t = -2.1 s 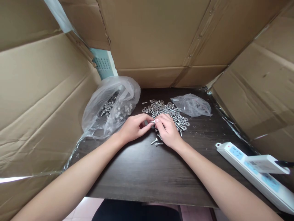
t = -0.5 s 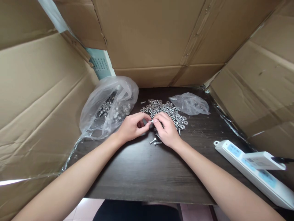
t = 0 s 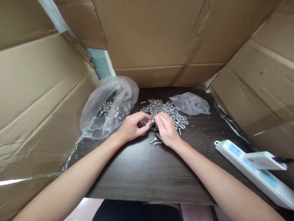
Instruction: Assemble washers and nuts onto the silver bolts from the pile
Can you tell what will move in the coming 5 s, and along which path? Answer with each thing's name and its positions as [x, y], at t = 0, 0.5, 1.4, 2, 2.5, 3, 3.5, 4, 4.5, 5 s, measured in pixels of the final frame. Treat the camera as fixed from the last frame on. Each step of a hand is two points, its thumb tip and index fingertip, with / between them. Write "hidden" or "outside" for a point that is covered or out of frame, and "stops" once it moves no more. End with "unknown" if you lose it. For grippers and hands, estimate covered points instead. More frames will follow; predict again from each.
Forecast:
right hand: [156, 117]/[153, 124] [155, 119]/[155, 126] [155, 120]/[155, 124] [155, 119]/[157, 128] [155, 120]/[155, 125] [154, 119]/[156, 126] [155, 119]/[156, 126] [154, 120]/[155, 125] [154, 121]/[154, 125] [154, 123]/[153, 124]

